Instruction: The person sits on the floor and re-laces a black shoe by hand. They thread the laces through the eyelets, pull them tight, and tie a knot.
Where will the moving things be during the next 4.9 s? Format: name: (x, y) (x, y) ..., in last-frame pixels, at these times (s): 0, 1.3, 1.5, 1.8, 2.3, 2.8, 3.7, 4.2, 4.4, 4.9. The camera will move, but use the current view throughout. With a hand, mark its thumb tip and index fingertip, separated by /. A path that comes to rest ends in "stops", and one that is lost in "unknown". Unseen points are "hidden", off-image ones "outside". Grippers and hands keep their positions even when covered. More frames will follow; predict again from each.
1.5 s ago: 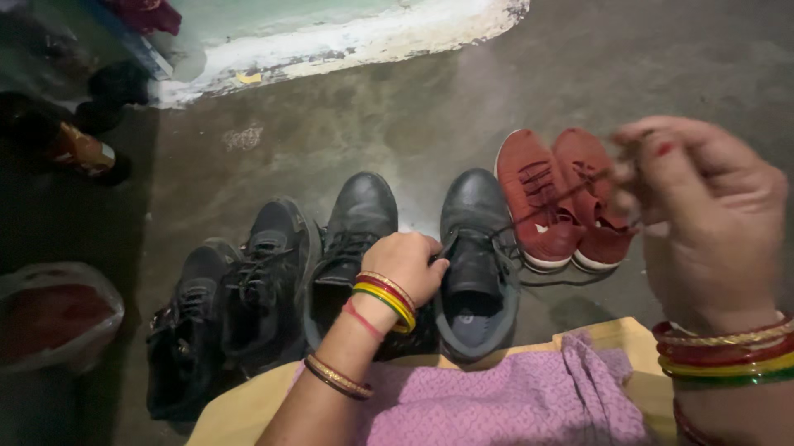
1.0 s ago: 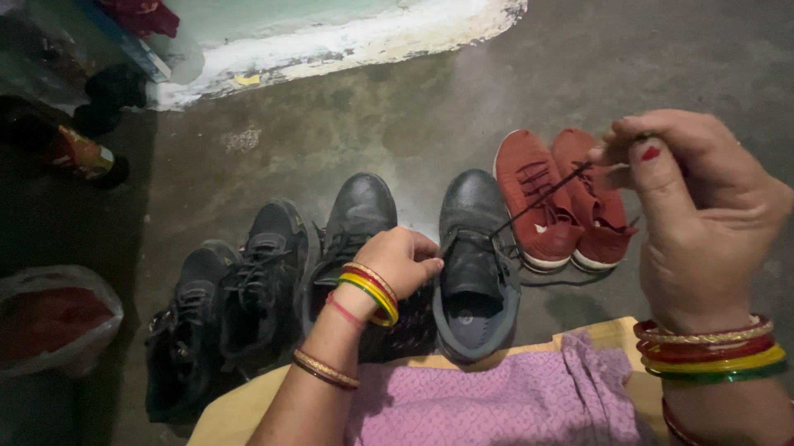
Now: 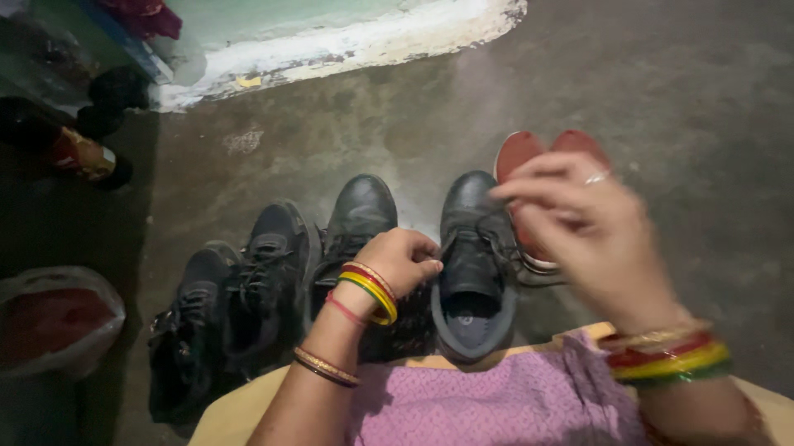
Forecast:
black shoelace: (494, 233) (489, 225) (488, 226) (484, 226) (443, 253) (474, 247) (500, 227) (487, 248) (481, 231) (487, 243)
left hand: (439, 267)/(434, 255) (434, 258)/(434, 264) (430, 262)/(428, 256) (430, 260)/(422, 258) (383, 193)/(398, 205) (488, 315)/(491, 330) (468, 252)/(470, 254) (453, 244)/(453, 257) (454, 233)/(461, 244) (462, 243)/(458, 272)
right hand: (528, 213)/(508, 195) (452, 264)/(458, 259) (450, 266)/(457, 248) (453, 279)/(448, 245) (521, 205)/(513, 186) (538, 192)/(527, 176) (578, 162)/(541, 173) (515, 262)/(520, 256) (508, 252)/(507, 237) (499, 235)/(492, 232)

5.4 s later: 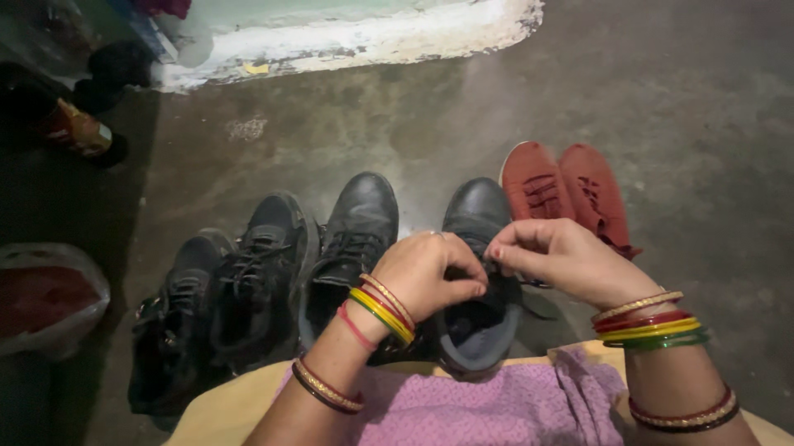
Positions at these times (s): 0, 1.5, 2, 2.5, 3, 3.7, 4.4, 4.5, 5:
black leather shoe: (479, 278) (479, 258) (485, 283) (485, 283) (485, 283) (483, 272) (479, 274) stops
black shoelace: (490, 254) (521, 244) (509, 250) (512, 237) (534, 237) (523, 244) (559, 276) (556, 277) (538, 249)
left hand: (479, 291)/(478, 281) (509, 332)/(505, 321) (507, 262)/(502, 245) (488, 219)/(486, 248) (500, 233)/(480, 271) (475, 253)/(464, 232) (450, 245)/(448, 237) (449, 244)/(449, 237) (451, 252)/(443, 244)
right hand: (502, 251)/(492, 258) (546, 197)/(528, 188) (514, 240)/(496, 216) (594, 169)/(578, 152) (655, 159)/(658, 132) (716, 142)/(702, 119) (682, 151)/(671, 118) (660, 148)/(643, 129) (585, 177)/(578, 159)

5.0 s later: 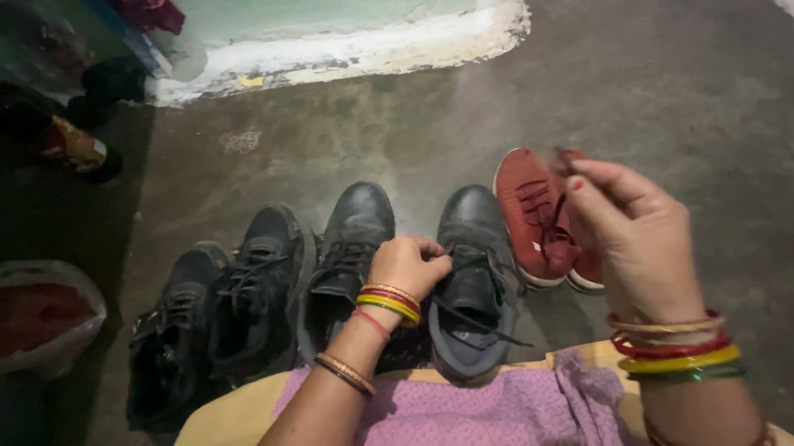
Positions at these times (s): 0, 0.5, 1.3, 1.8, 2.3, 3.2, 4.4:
black shoelace: (533, 258) (502, 262) (460, 259) (459, 256) (458, 256) (456, 255) (444, 241)
left hand: (447, 260)/(438, 253) (442, 249)/(435, 246) (442, 250)/(436, 249) (443, 249)/(438, 248) (446, 249)/(439, 248) (438, 239)/(433, 240) (336, 161)/(366, 152)
right hand: (578, 185)/(571, 168) (644, 232)/(612, 228) (471, 261)/(473, 253) (463, 261)/(473, 260) (462, 261)/(472, 257) (466, 263)/(470, 253) (524, 225)/(510, 199)

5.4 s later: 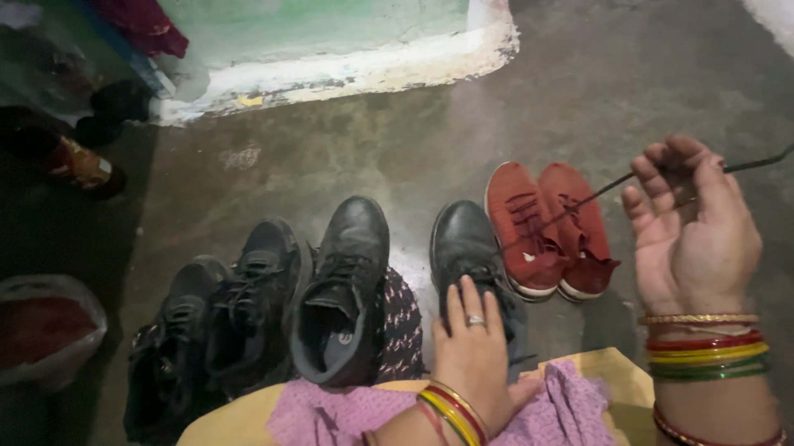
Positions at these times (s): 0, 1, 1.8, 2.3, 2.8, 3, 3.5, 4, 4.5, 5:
black leather shoe: (476, 279) (467, 281) (471, 296) (463, 289) (466, 289) (464, 290) (462, 291) (464, 289) (461, 290) (468, 289)
black shoelace: (546, 223) (551, 233) (553, 218) (524, 221) (526, 220) (515, 220) (517, 221) (504, 216) (502, 215) (476, 256)
left hand: (533, 384)/(482, 293) (498, 349)/(487, 304) (449, 281)/(431, 247) (432, 266)/(432, 255) (445, 278)/(433, 252) (452, 260)/(437, 254) (436, 274)/(429, 277) (430, 270)/(430, 272) (430, 274)/(427, 277) (456, 248)/(459, 209)
right hand: (719, 159)/(681, 145) (760, 171)/(736, 154) (758, 162)/(710, 151) (704, 175)/(682, 164) (708, 170)/(692, 157) (704, 169)/(683, 158) (709, 169)/(674, 168) (678, 168)/(648, 170) (643, 163)/(607, 178) (512, 228)/(487, 249)

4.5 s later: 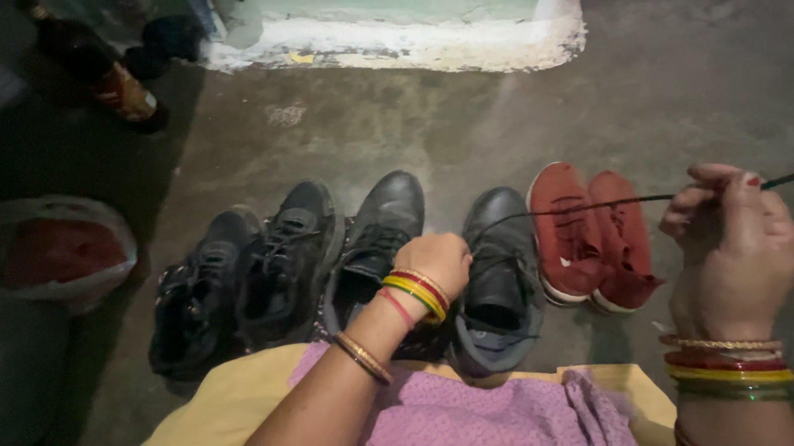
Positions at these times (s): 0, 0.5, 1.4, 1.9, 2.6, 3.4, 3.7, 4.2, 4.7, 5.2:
black leather shoe: (499, 281) (513, 281) (513, 281) (513, 281) (515, 292) (502, 286) stops
black shoelace: (564, 211) (536, 248) (513, 205) (523, 157) (605, 225) (514, 259) (488, 244) (522, 259) (460, 233) (470, 244)
left hand: (469, 259)/(463, 262) (512, 236)/(521, 197) (516, 171)/(550, 180) (515, 173)/(553, 156) (579, 221)/(613, 205) (479, 162)/(482, 159) (488, 162)/(494, 160) (522, 258)/(514, 251) (397, 115)/(420, 118) (426, 124)/(450, 133)
right hand: (744, 178)/(695, 189) (582, 224)/(548, 243) (512, 277)/(503, 247) (549, 249)/(548, 243) (547, 281)/(539, 278) (540, 283)/(527, 275) (537, 283)/(526, 278) (537, 284)/(526, 279) (522, 273)/(521, 247) (514, 260)/(519, 253)

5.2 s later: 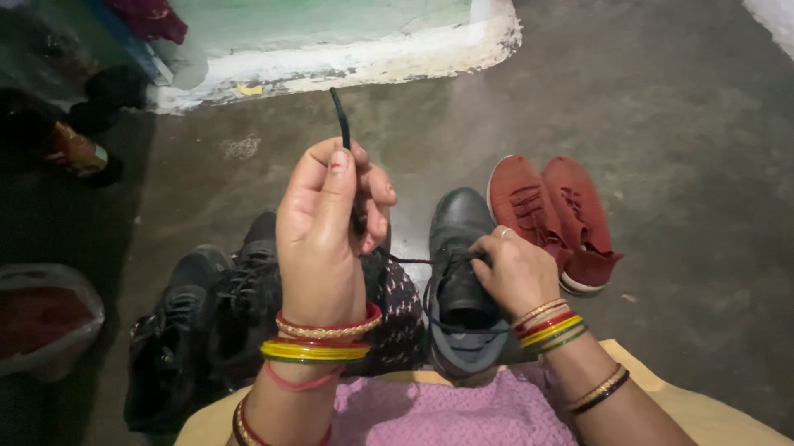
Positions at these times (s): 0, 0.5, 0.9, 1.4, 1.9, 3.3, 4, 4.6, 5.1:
black shoelace: (399, 259) (467, 251) stops
left hand: (337, 154)/(362, 159) (473, 253)/(467, 239) (452, 263)/(460, 254) (457, 265)/(468, 254) (458, 264)/(472, 250) (461, 262)/(466, 250) stops

